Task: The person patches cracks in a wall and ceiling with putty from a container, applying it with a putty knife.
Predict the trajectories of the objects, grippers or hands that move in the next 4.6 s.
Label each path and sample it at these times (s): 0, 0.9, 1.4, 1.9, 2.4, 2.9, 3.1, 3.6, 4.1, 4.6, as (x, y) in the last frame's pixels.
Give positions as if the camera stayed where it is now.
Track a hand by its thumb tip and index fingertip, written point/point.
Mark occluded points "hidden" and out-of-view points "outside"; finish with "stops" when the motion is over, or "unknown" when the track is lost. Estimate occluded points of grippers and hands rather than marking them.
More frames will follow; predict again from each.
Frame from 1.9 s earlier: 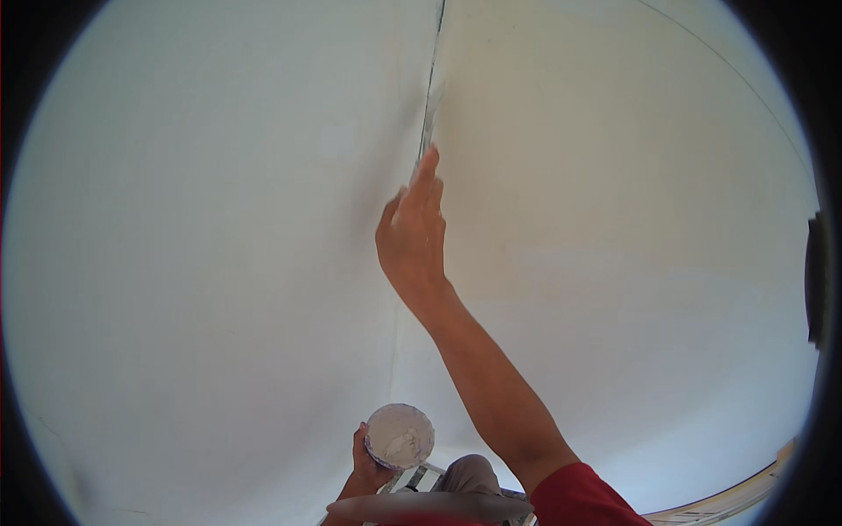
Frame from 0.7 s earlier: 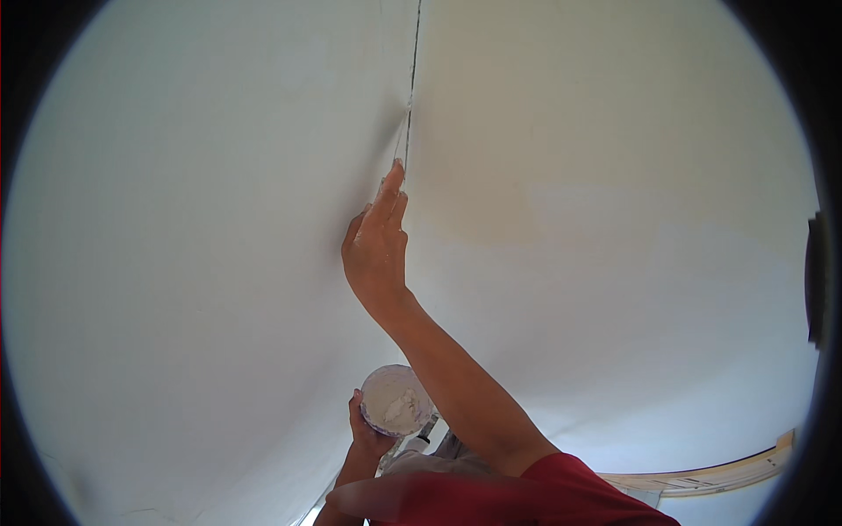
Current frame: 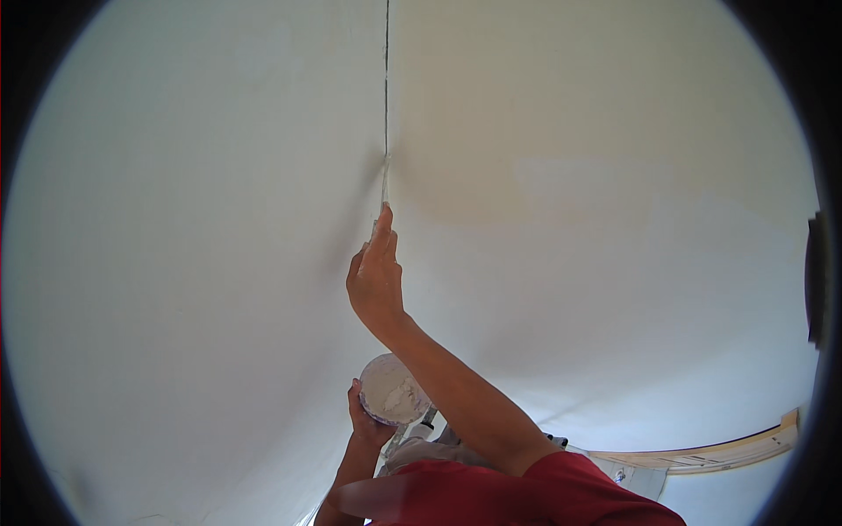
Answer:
round putty container: (393, 389) (394, 389) (395, 390) (397, 385) hidden hidden hidden hidden hidden (415, 343)
metal putty knife: (385, 188) (401, 195) (395, 194) (391, 186) outside hidden hidden hidden hidden (610, 330)
right hand: (368, 255)/(391, 210) (416, 265)/(413, 220) (428, 251)/(412, 213) (423, 243)/(407, 209) (514, 68)/(521, 37) unknown

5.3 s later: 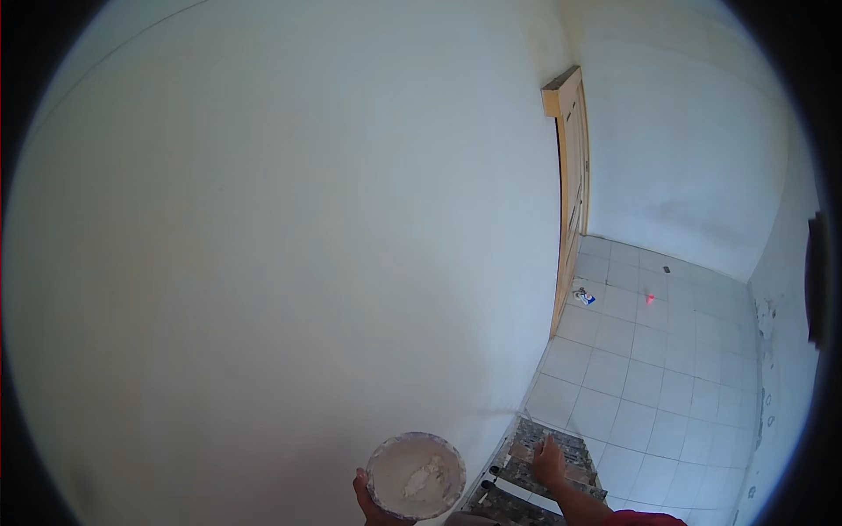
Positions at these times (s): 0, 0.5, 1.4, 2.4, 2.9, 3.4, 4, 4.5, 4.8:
round putty container: (416, 475) (410, 493) (419, 466) (421, 470) (471, 458) (474, 444) (478, 413) (496, 399) (507, 347)
metal putty knife: (543, 438) (528, 470) (522, 460) (532, 450) (541, 460) (500, 385) (448, 378) (457, 367) (457, 313)
left hand: (350, 472)/(398, 449) (343, 481)/(397, 464) (364, 427)/(432, 440) (373, 431)/(436, 444) (423, 435)/(467, 442) (431, 426)/(470, 425) (431, 398)/(471, 393) (442, 385)/(491, 370) (442, 331)/(491, 316)
right hand: (539, 444)/(546, 443) (526, 472)/(532, 471) (528, 474)/(537, 471) (538, 466)/(544, 467) (539, 466)/(544, 468) (516, 410)/(516, 420) (490, 407)/(477, 397) (575, 341)/(568, 334) (597, 346)/(574, 318)

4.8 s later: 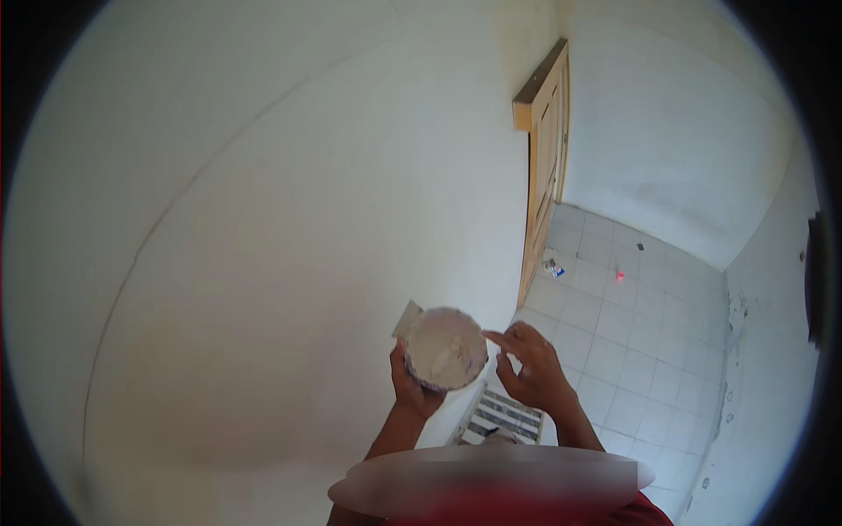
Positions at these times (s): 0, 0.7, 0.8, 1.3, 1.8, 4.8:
round putty container: (445, 348) (459, 346) (462, 347) (456, 343) (447, 354) hidden
left hand: (397, 339)/(436, 322) (414, 335)/(454, 322) (417, 336)/(456, 323) (412, 331)/(452, 319) (395, 343)/(443, 328) (393, 357)/(437, 348)
right hand: (505, 358)/(489, 337) (497, 363)/(475, 352) (498, 367)/(476, 360) (504, 357)/(483, 356) (487, 159)/(472, 130) (465, 43)/(455, 24)

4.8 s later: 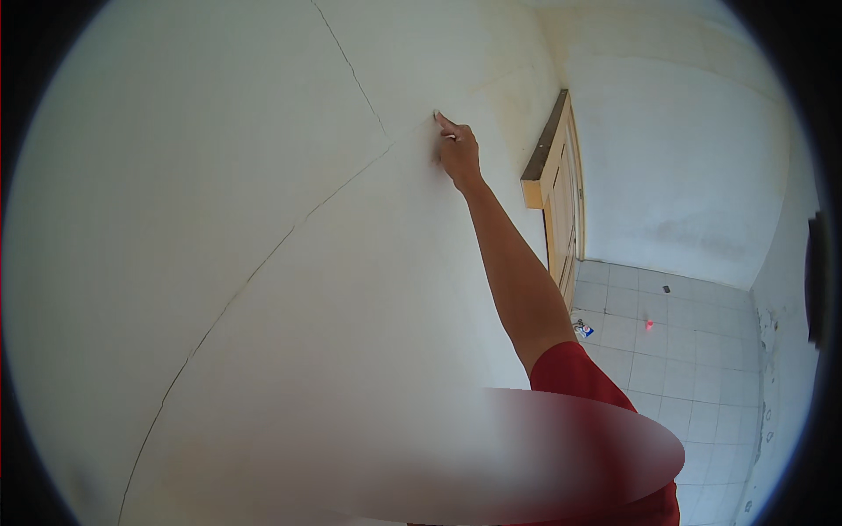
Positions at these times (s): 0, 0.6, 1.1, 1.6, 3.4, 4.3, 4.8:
right hand: (451, 144)/(436, 121) (446, 146)/(429, 122) (444, 152)/(425, 131) (441, 154)/(422, 131) (453, 141)/(440, 117) (449, 159)/(422, 134) (451, 163)/(423, 135)

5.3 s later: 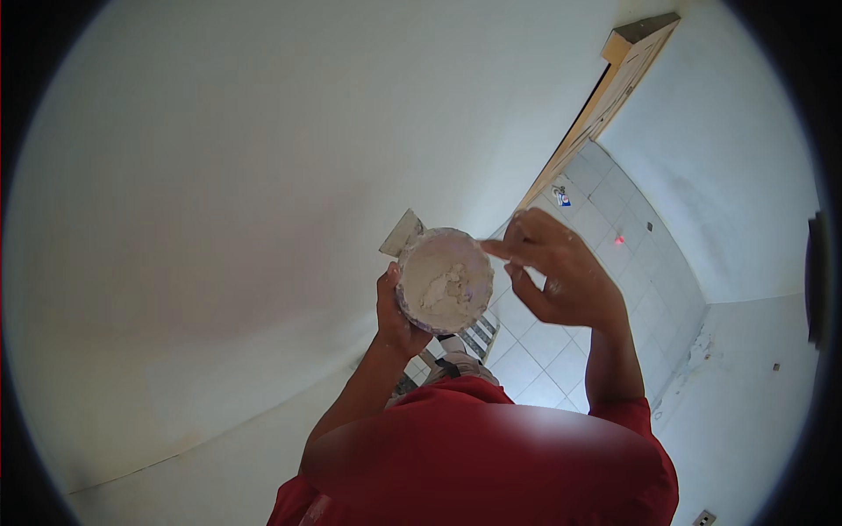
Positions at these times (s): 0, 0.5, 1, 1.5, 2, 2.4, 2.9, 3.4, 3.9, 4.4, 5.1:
left hand: (384, 261)/(441, 247) (400, 270)/(446, 262) (392, 258)/(446, 247) (386, 269)/(446, 250) stops
right hand: (517, 263)/(488, 247) (480, 317)/(464, 303) (495, 290)/(471, 289) outside unknown

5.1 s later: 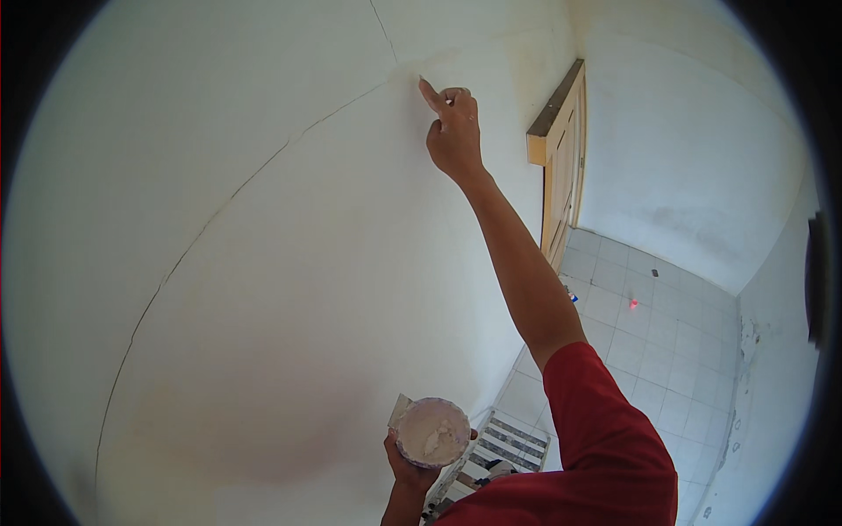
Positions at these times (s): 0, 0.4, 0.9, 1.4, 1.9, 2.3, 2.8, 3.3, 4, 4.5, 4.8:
round putty container: (433, 433) (434, 433) (431, 433) (431, 431) (437, 431) (440, 426) (442, 433) (438, 427) (420, 410) (420, 415) (420, 419)
left hand: (388, 429)/(435, 406) (386, 430)/(431, 410) (385, 428)/(431, 408) (385, 427)/(432, 406) (389, 430)/(429, 407) (397, 427)/(432, 409) (405, 431)/(433, 415) (394, 424)/(431, 404) (385, 422)/(413, 403) (387, 428)/(412, 408) (383, 440)/(409, 413)
right hand: (443, 122)/(417, 86) (448, 128)/(417, 103) (439, 139)/(420, 119) (443, 137)/(409, 111) (475, 254)/(447, 231) (477, 441)/(455, 430) (476, 453)/(450, 450) (460, 374)/(432, 377) outside outside outside

